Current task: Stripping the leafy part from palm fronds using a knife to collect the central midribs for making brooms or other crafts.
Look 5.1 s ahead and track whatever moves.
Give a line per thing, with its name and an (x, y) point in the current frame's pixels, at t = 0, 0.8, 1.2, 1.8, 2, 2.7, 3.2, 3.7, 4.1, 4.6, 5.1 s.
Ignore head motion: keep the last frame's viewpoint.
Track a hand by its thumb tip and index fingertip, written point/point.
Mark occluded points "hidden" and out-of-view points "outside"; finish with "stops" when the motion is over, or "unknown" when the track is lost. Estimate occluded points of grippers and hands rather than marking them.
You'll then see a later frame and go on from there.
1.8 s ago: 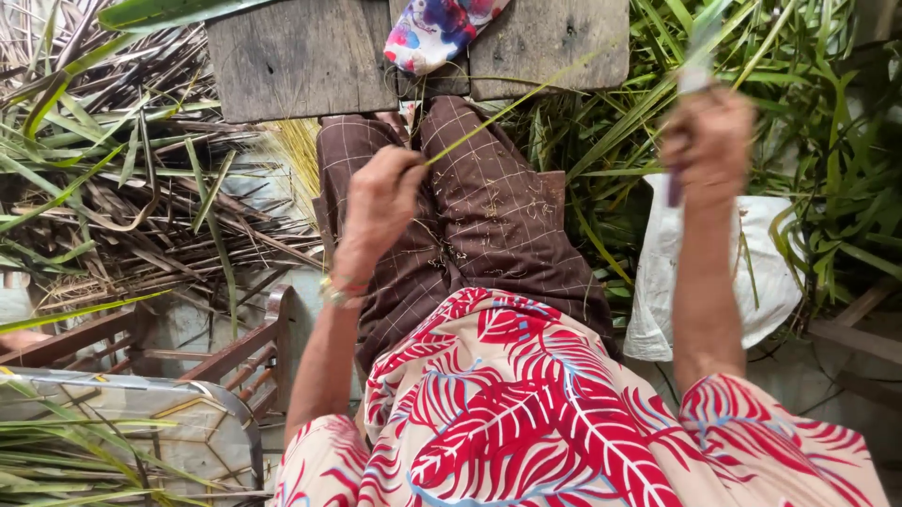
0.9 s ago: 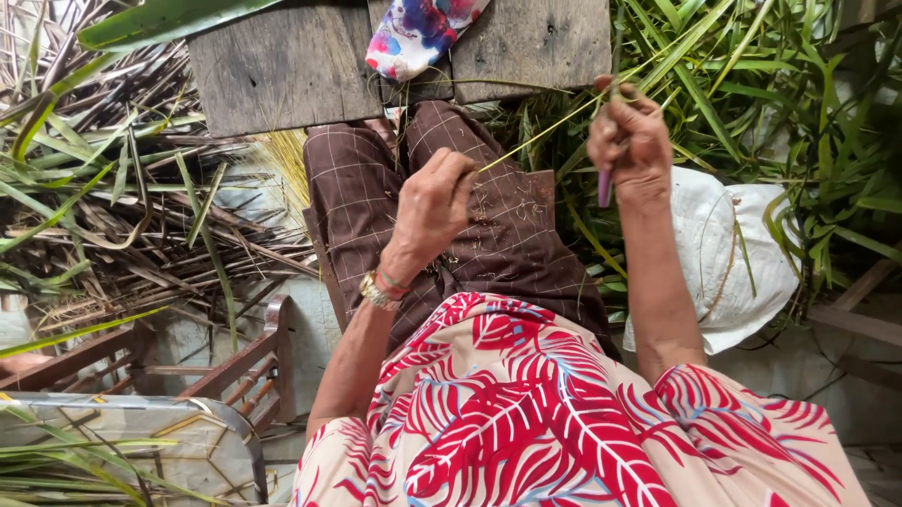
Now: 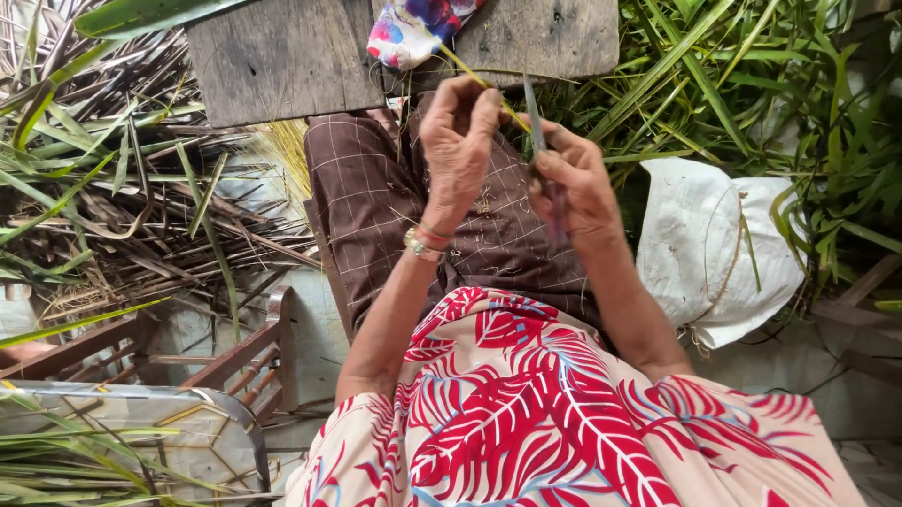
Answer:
knife with purple handle: (541, 152) (533, 138) (564, 146) (548, 161) (543, 162) (609, 141) (503, 178) (492, 175) (496, 173) (496, 166) (495, 164)
thin yellow-green palm midrib: (472, 75) (389, 121) (399, 146) (389, 181) (393, 190) (324, 129) (283, 144) (189, 207) hidden hidden hidden
long green palm leaflet with midrib: (162, 11) (162, 11) (162, 11) (162, 11) (162, 11) (162, 11) (162, 11) (162, 11) (162, 11) (162, 11) outside
left hand: (495, 96)/(492, 91) (518, 110)/(513, 107) (519, 117)/(510, 119) (529, 126)/(524, 126) (526, 126)/(526, 127) (389, 125)/(382, 118) (314, 147)/(308, 147) (228, 212)/(236, 211) (290, 217)/(274, 210) (256, 28)/outside (248, 17)/outside
right hand: (531, 159)/(523, 119) (525, 138)/(515, 109) (563, 115)/(554, 98) (547, 140)/(528, 110) (544, 140)/(524, 109) (610, 116)/(600, 110) (491, 171)/(484, 164) (482, 169)/(476, 164) (483, 164)/(480, 159) stops

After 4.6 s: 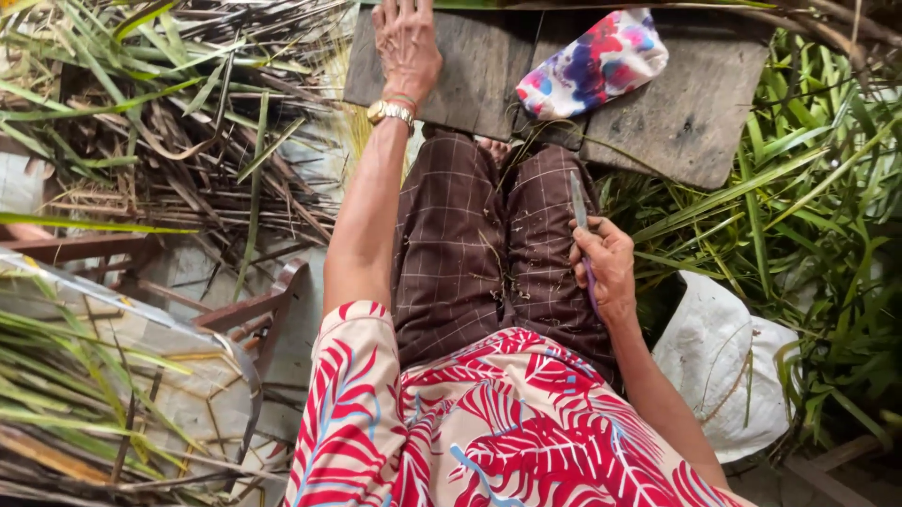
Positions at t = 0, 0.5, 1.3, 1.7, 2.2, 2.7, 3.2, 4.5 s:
knife with purple handle: (582, 237) (582, 235) (581, 234) (625, 184) (738, 184) (609, 242) (607, 241) (675, 211)
long green palm leaflet with midrib: (536, 3) outside (558, 20) (717, 164) (771, 177) (746, 169) (711, 171) (730, 185)
left hand: (408, 38)/outside (405, 27)/(420, 7) (439, 19)/(443, 20) (577, 174)/(583, 147) (544, 199)/(555, 165) (571, 180)/(566, 189) (575, 182)/(568, 190) (568, 215)/(563, 223)
right hand: (576, 229)/(574, 226) (576, 227)/(571, 223) (572, 228)/(572, 215) (621, 179)/(606, 185) (742, 165)/(738, 192) (602, 241)/(600, 251) (604, 242)/(598, 251) (668, 192)/(667, 197)

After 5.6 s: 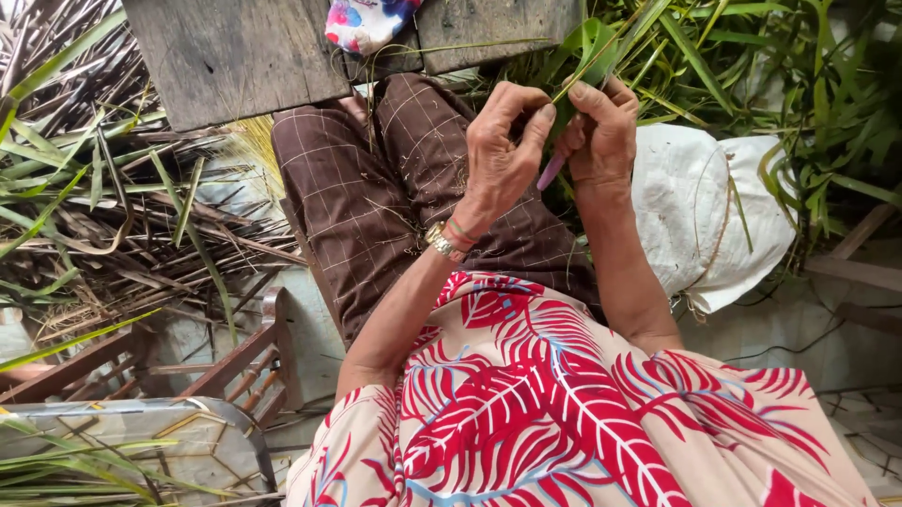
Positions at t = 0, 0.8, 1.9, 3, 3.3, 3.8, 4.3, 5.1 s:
knife with purple handle: (575, 130) (620, 79) (616, 91) (701, 54) (500, 152) (516, 138) (587, 94) (698, 58)
long green palm leaflet with midrib: (599, 59) (526, 25) (558, 94) (502, 85) (584, 50) (563, 51) (548, 85) (463, 119)
left hand: (548, 106)/(548, 108) (506, 78)/(512, 70) (446, 196)/(443, 208) (355, 206)/(361, 207) (479, 127)/(489, 123) (483, 133)/(488, 136) (442, 189)/(442, 190) (254, 207)/(252, 205)
right hand: (574, 87)/(572, 89) (612, 74)/(614, 60) (615, 45)/(607, 34) (704, 12)/(704, 3) (486, 154)/(481, 117) (509, 133)/(506, 108) (588, 51)/(576, 43) (712, 4)/(706, 4)

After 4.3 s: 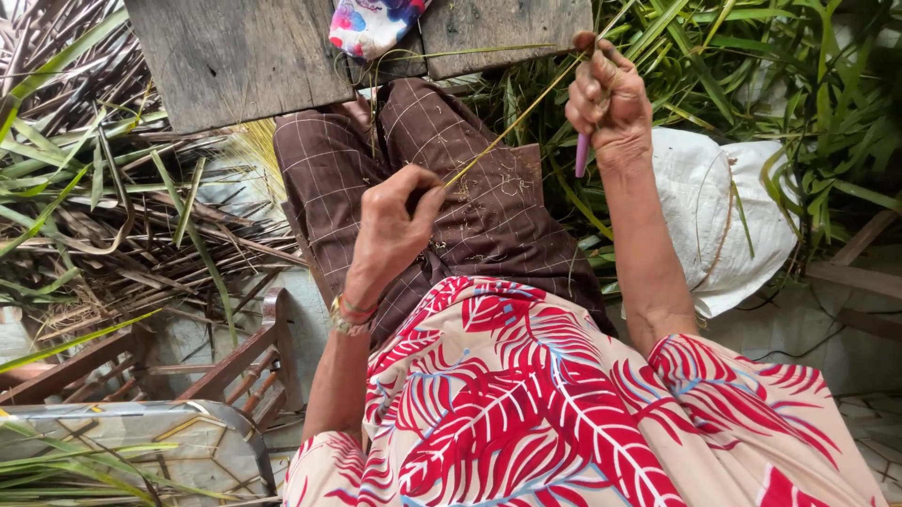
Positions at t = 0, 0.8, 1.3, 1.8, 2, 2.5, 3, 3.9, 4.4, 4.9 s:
knife with purple handle: (589, 96) (702, 60) (504, 118) (534, 101) (521, 133) (587, 99) (556, 121) (513, 144) (584, 123) (648, 86)
long green palm leaflet with midrib: (550, 87) (464, 121) (439, 106) (445, 127) (458, 143) (449, 146) (437, 144) (461, 152) (457, 182) (466, 176)
left hand: (442, 191)/(443, 193) (254, 209)/(251, 207) (463, 103)/(456, 99) (468, 131)/(458, 109) (480, 132)/(477, 133) (431, 162)/(451, 160) (462, 128)/(463, 126) (484, 141)/(488, 142) (489, 163)/(486, 173) (469, 179)/(465, 187)
right hand: (591, 53)/(578, 45) (716, 6)/(710, 6) (496, 120)/(481, 90) (524, 99)/(511, 78) (505, 132)/(498, 105) (574, 61)/(562, 48) (541, 116)/(528, 87) (503, 153)/(494, 124) (577, 81)/(566, 77) (681, 29)/(669, 26)

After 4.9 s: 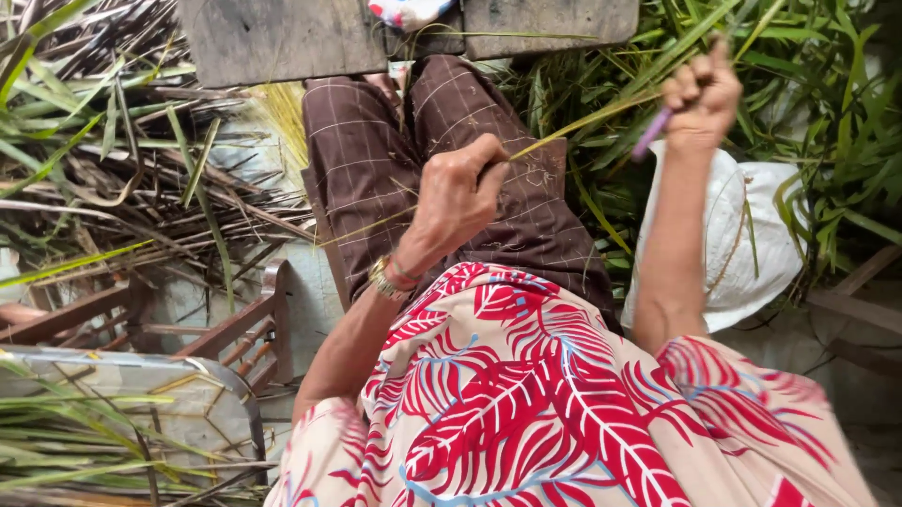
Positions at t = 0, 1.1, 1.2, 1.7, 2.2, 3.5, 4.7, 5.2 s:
knife with purple handle: (684, 93) (648, 153) (644, 153) (638, 101) (656, 106) (589, 84) hidden (622, 147)
left hand: (504, 164)/(499, 173) (265, 207)/(260, 194) (278, 212)/(280, 197) (408, 117)/(397, 90) (625, 156)/(613, 170) outside outside outside
right hand: (725, 38)/(713, 34) (628, 139)/(646, 119) (620, 142)/(641, 120) (627, 88)/(633, 66) (640, 105)/(638, 88) (594, 67)/(594, 63) unknown

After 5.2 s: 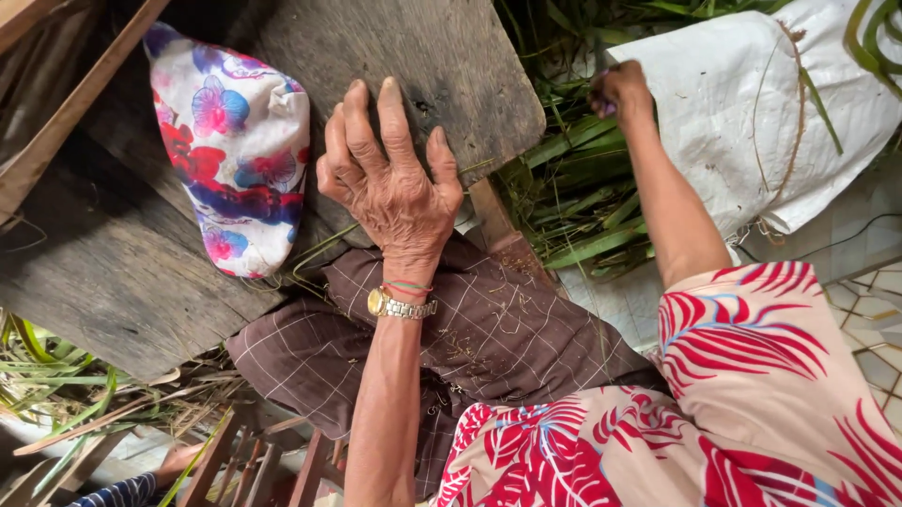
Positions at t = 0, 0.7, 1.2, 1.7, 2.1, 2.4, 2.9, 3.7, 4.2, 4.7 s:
knife with purple handle: (603, 101) (601, 46) (423, 116) (384, 135) stops
bunch of green leaf strips: (585, 183) (585, 183) (585, 183) (585, 183) (585, 183) (585, 183) (585, 183) (628, 39) (661, 74) (734, 256)
left hand: (432, 128)/(389, 85) (441, 129)/(398, 87) (428, 170)/(368, 111) (437, 138)/(408, 91) (443, 132)/(415, 88) (444, 128)/(415, 87) (450, 127)/(418, 89) (451, 126)/(418, 90) (442, 135)/(415, 91) (458, 164)/(414, 117)
right hand: (594, 78)/(589, 84) (589, 56)/(597, 40) (461, 146)/(453, 100) (578, 144)/(590, 96) (584, 176)/(573, 118) (581, 176)/(563, 113) (567, 171)/(557, 138) (566, 188)/(570, 167) (590, 159)/(599, 160) (595, 180)/(617, 167)

